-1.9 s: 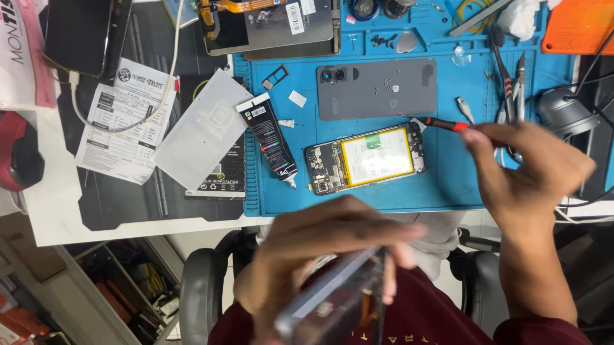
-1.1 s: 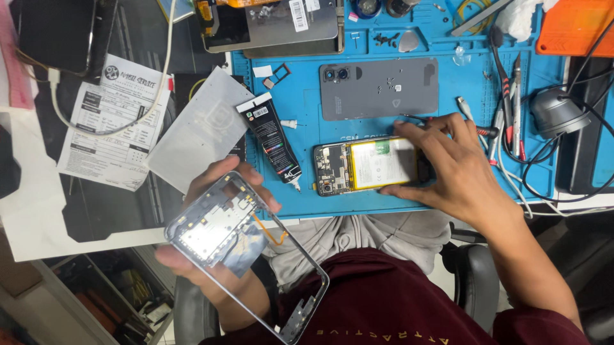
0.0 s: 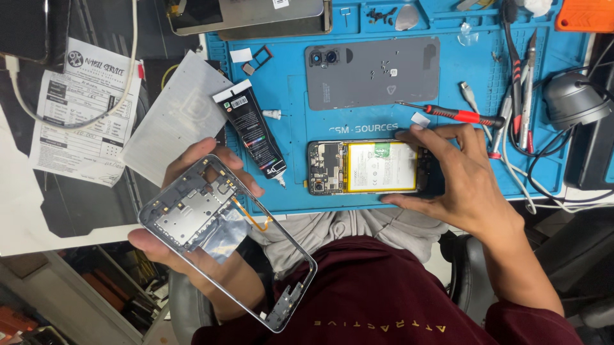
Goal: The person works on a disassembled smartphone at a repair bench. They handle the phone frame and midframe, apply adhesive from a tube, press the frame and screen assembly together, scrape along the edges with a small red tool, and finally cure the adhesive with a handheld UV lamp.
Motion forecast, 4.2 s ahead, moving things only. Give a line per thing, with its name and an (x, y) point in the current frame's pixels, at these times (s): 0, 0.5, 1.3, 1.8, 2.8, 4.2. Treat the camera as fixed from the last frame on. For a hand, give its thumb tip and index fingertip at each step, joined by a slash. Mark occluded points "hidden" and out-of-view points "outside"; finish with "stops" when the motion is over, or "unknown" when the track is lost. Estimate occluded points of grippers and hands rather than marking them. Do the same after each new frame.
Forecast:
lavender phone midframe: (228, 241) (223, 252) (236, 257) (271, 257) (542, 153) (586, 142)
opened phone with exposed battery: (368, 167) (380, 178) (369, 175) (367, 180) stops
black adhesive tube: (250, 129) (250, 129) (250, 129) (250, 129) (209, 138) (153, 119)
small white tube cap: (272, 114) (272, 114) (272, 114) (272, 114) (272, 114) (278, 129)
translucent plastic sheet: (175, 119) (175, 119) (175, 119) (175, 119) (177, 112) (178, 106)
left hand: (126, 244)/(209, 147) (129, 225)/(225, 155) (153, 205)/(226, 160) (195, 285)/(241, 181) (209, 161)/(176, 128) (280, 143)/(277, 136)
right hand: (393, 200)/(421, 128) (398, 201)/(440, 173) (396, 212)/(419, 160) outside/(349, 226) (609, 251)/(613, 162) outside/(561, 171)

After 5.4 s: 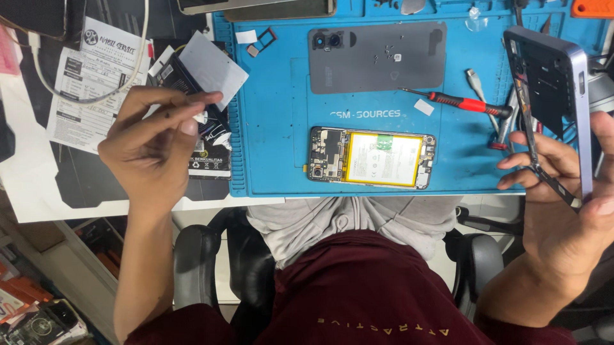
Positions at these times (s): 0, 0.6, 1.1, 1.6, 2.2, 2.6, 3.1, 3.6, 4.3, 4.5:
lavender phone midframe: (549, 113) (527, 101) (519, 95) (520, 100) (525, 102) (522, 99) (526, 101) stops
small white tube cap: (200, 117) (200, 120) (246, 146) (257, 131) (266, 117) (271, 97) (268, 107) stops
left hand: (193, 118)/(197, 110) (203, 113)/(196, 100) (228, 146)/(242, 145) (251, 128)/(258, 127) (262, 114)/(266, 112) (265, 93)/(271, 89) (263, 103)/(273, 100) (259, 103)/(271, 99) (255, 100)/(271, 99) (252, 101)/(271, 97)
right hand: (611, 204)/(590, 136) (582, 182)/(570, 120) (566, 177)/(504, 135) (562, 189)/(506, 137) (567, 188)/(507, 136) (563, 181)/(503, 134) (566, 183)/(504, 137) stops

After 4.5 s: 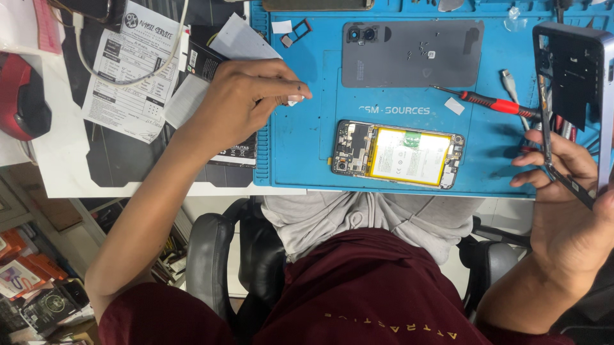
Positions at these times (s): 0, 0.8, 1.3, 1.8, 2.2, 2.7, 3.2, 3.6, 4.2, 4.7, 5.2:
lavender phone midframe: (574, 109) (571, 115) (568, 114) (568, 112) (570, 112) (571, 116) (565, 114) stops
black adhesive tube: (201, 62) (214, 64) (206, 60) (204, 59) (207, 59) (219, 63) (215, 58) (207, 54) (199, 48) stops
small white tube cap: (295, 100) (287, 94) (282, 90) (284, 93) (284, 92) hidden hidden hidden (276, 89) stops
left hand: (288, 93)/(308, 89) (274, 115)/(295, 115) (284, 88)/(288, 87) (286, 90)/(292, 88) (284, 91)/(292, 87) (270, 104)/(295, 102) (266, 102)/(290, 97) (262, 95)/(290, 97) (276, 85)/(291, 83) stops
right hand: outside/(540, 144) (613, 199)/(605, 138) outside/(538, 148) (612, 193)/(536, 145) outside/(538, 146) outside/(608, 140) (613, 197)/(604, 138) (603, 191)/(581, 135) (601, 189)/(535, 143) (602, 187)/(546, 136) (607, 188)/(548, 142)

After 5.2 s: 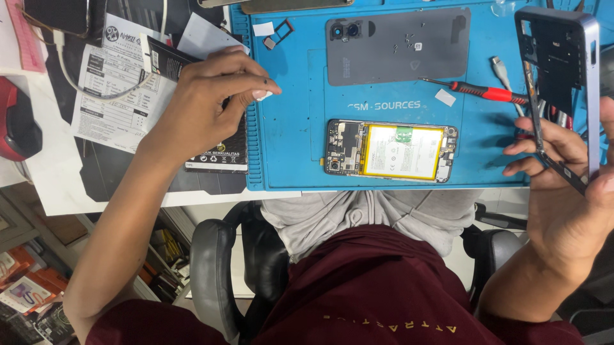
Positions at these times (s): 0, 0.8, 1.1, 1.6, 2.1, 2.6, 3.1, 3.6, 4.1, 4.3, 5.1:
lavender phone midframe: (557, 96) (556, 99) (521, 94) (513, 94) (509, 94) (482, 95) (464, 86) stops
black adhesive tube: (173, 62) (175, 63) (180, 66) (181, 69) (181, 68) (181, 62) (175, 57) (164, 63) (180, 73) (184, 75) (189, 79)
small white tube cap: (263, 95) (263, 97) hidden hidden hidden hidden (258, 108) (245, 109) (231, 109) stops
left hand: (260, 92)/(277, 90) (255, 93)/(276, 93) (260, 100)/(276, 99) (248, 110)/(272, 117) (240, 113)/(269, 119) (238, 109)/(269, 106) (246, 111)/(274, 90) (235, 114)/(233, 46) (211, 118)/(220, 82) (213, 114)/(224, 89) (226, 116)/(226, 101)
right hand: (607, 175)/(545, 129) (606, 180)/(589, 121) (544, 178)/(607, 127) (529, 173)/(610, 127) (524, 173)/(602, 125) (474, 159)/(589, 124) (412, 141)/(471, 91) (257, 135)/(245, 114) (239, 121)/(236, 108) stops

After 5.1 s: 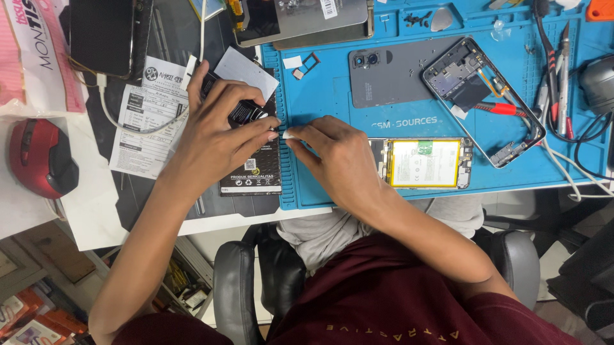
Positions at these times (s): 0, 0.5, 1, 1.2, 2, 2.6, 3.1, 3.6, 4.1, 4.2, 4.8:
opened phone with exposed battery: (413, 163) (413, 163) (413, 163) (413, 163) (413, 163) (413, 163) (413, 163) (415, 161) (416, 163) (421, 154) (462, 134)
black adhesive tube: (243, 111) (243, 112) (242, 113) (242, 112) (231, 120) (235, 148) (270, 143) (230, 123) (213, 155) (231, 130) (231, 130)
small white tube cap: (288, 135) (286, 137) (285, 139) (285, 138) (268, 129) (275, 143) (320, 134) (251, 97) stops
left hand: (274, 142)/(275, 128) (273, 142)/(274, 128) (273, 141)/(274, 125) (274, 142)/(274, 125) (260, 142)/(266, 104) (279, 153)/(272, 130) (316, 161)/(315, 133) (273, 132)/(236, 100) (317, 142)/(273, 100) (329, 142)/(294, 100) (330, 147)/(330, 136)
right hand: (294, 144)/(293, 132) (291, 147)/(292, 134) (289, 146)/(292, 137) (289, 146)/(293, 138) (279, 136)/(283, 130) (284, 136)/(304, 146) (349, 161)/(360, 126) (439, 196)/(452, 125) (459, 193)/(466, 98) (469, 185)/(475, 87) (548, 163)/(550, 43)

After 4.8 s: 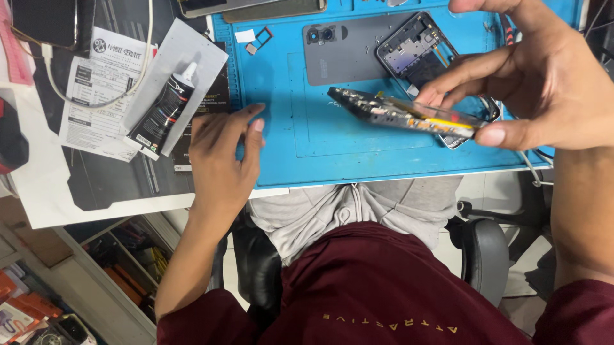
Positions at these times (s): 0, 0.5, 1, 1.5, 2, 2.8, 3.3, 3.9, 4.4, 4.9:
lavender phone midframe: (430, 67) (430, 67) (430, 67) (430, 67) (440, 66) (461, 81) (443, 127) (444, 125) outside (609, 40)
opened phone with exposed battery: (408, 113) (422, 108) (431, 120) (327, 146) (345, 152) (330, 157) (318, 144) (320, 131) (316, 151) (316, 154)
left hand: (262, 121)/(262, 109) (206, 119)/(155, 98) (270, 169)/(293, 139) (277, 150)/(297, 108) (310, 120)/(324, 87) (309, 123)/(323, 80) (316, 126)/(320, 90) (337, 142)/(298, 101) (307, 160)/(262, 111) (301, 166)/(269, 99)
right hand: (470, 135)/(463, 1) (474, 131)/outside (455, 162)/(557, 23) (357, 175)/(406, 108) (425, 132)/(507, 71) (447, 142)/(600, 119) (462, 189)/(602, 98) (493, 182)/(557, 84) (613, 153)/outside outside

